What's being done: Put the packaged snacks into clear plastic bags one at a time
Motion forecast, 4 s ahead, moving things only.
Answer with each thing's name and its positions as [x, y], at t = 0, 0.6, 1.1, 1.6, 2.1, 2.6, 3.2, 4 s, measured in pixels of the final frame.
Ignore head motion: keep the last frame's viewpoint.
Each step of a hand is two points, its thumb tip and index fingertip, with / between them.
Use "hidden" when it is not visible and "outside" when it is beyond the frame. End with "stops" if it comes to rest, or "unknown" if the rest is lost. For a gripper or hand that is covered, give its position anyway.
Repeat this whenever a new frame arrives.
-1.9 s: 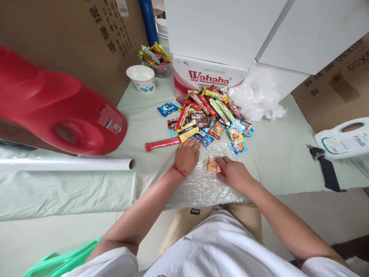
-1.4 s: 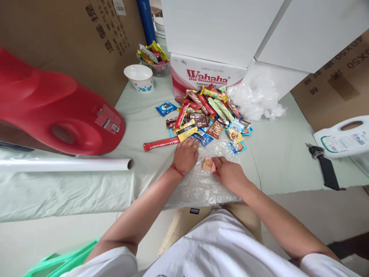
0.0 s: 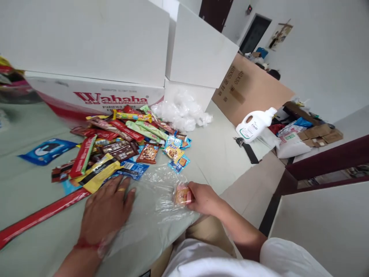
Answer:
pink snack packet: [183, 195] [195, 168] [144, 202] [150, 202] [150, 202] [150, 202] [144, 206] [151, 202]
clear plastic film: [156, 208] [162, 207] [149, 219] [152, 212] [150, 213] [152, 202] [150, 217] [155, 211]
left hand: [134, 190]/[137, 173] [137, 190]/[134, 178] [124, 190]/[130, 180] [121, 189]/[129, 180] [116, 190]/[124, 184] [125, 191]/[130, 185] [126, 191]/[131, 184] [125, 194]/[131, 184]
right hand: [187, 206]/[188, 195] [195, 177]/[195, 168] [153, 210]/[148, 195] [149, 257]/[145, 219] [162, 242]/[156, 243] [162, 192]/[158, 192] [152, 207]/[144, 193] [152, 214]/[152, 196]

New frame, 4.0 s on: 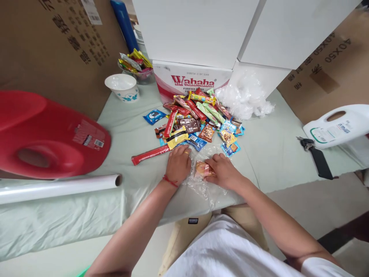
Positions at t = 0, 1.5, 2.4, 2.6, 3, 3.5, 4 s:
clear plastic film: [206, 177] [204, 183] [209, 181] [210, 181] [205, 173] [201, 173] [211, 167]
left hand: [189, 156]/[193, 150] [186, 158]/[193, 150] [197, 204]/[194, 183] [194, 199]/[189, 191] [176, 185]/[176, 189] [209, 205]/[221, 198] [203, 172]/[210, 166]
right hand: [205, 178]/[206, 165] [206, 180]/[197, 168] [237, 191]/[230, 192] [240, 190]/[232, 191] [233, 168]/[229, 169] [223, 158]/[226, 163] [204, 153]/[201, 149]

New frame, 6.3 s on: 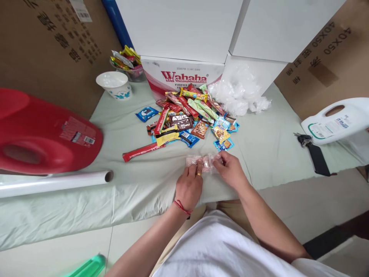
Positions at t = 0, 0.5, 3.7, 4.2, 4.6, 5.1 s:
pink snack packet: [202, 164] [196, 164] [272, 86] stops
clear plastic film: hidden hidden [234, 150] [222, 150] [215, 147] [211, 149]
left hand: [196, 176]/[200, 161] [184, 183]/[194, 173] [241, 157]/[239, 150] [211, 141]/[209, 148] [210, 140]/[207, 144] [206, 137]/[207, 142]
right hand: [211, 160]/[215, 164] [196, 176]/[194, 163] [235, 157]/[234, 156] [233, 156]/[236, 157] [222, 158]/[225, 152] [217, 153]/[219, 154]

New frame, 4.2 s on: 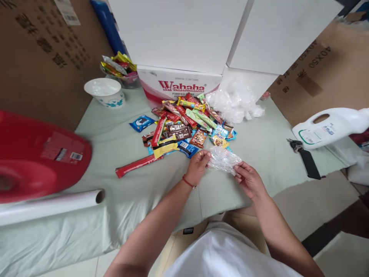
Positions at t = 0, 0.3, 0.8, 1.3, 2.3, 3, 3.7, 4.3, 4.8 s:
clear plastic film: [223, 160] [216, 157] [212, 159] [221, 161] [224, 161] [229, 170] [213, 167] [215, 183] [197, 200]
left hand: [212, 152]/[209, 158] [212, 151]/[208, 154] [207, 149]/[207, 152] [220, 161]/[216, 164] [205, 150]/[206, 149] [209, 156]/[204, 158] [208, 150]/[204, 157] [189, 150]/[186, 154] [182, 216]/[185, 197]
right hand: [234, 166]/[237, 166] [224, 169]/[227, 163] [219, 163]/[220, 164] [228, 160]/[230, 160] unknown

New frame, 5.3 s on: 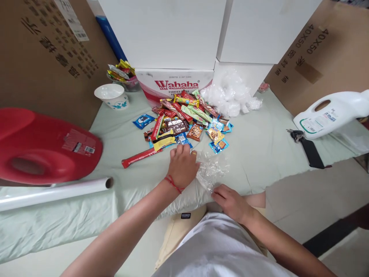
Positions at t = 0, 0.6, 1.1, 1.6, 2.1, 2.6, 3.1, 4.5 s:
clear plastic film: [210, 171] [214, 175] [191, 183] [186, 172] [192, 174] [197, 180] [204, 174] [207, 174]
left hand: [199, 158]/[198, 155] [204, 170]/[195, 178] [175, 174]/[177, 186] [159, 179]/[155, 177] [171, 166]/[176, 166] [181, 165]/[180, 154] [164, 163]/[164, 154] [176, 163]/[161, 150]
right hand: [216, 197]/[210, 198] [226, 193]/[222, 188] [202, 165]/[202, 170] [210, 159]/[210, 163] [211, 159]/[211, 163] [211, 159]/[208, 155] [175, 200]/[173, 182] [187, 201]/[172, 195]

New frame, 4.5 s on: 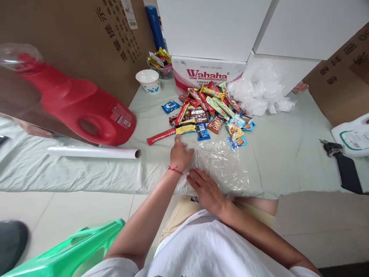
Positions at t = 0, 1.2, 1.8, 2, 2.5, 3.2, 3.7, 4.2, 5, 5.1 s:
clear plastic film: [219, 167] [221, 169] [221, 164] [220, 174] [225, 170] [225, 171] [219, 173] stops
left hand: [193, 150]/[182, 136] [194, 162]/[200, 159] [194, 154]/[200, 146] [196, 155]/[202, 144] [201, 154]/[206, 152] [204, 151]/[199, 141] [200, 150]/[196, 140] [200, 150]/[196, 140] [197, 150]/[197, 140] [197, 150]/[197, 140]
right hand: [197, 187]/[184, 177] [189, 193]/[187, 174] [208, 182]/[196, 179] [216, 144]/[215, 132] [223, 138]/[227, 141] [246, 133]/[245, 134] [240, 152]/[236, 148] [217, 128]/[209, 122] [211, 123]/[218, 125] [207, 122]/[215, 126]

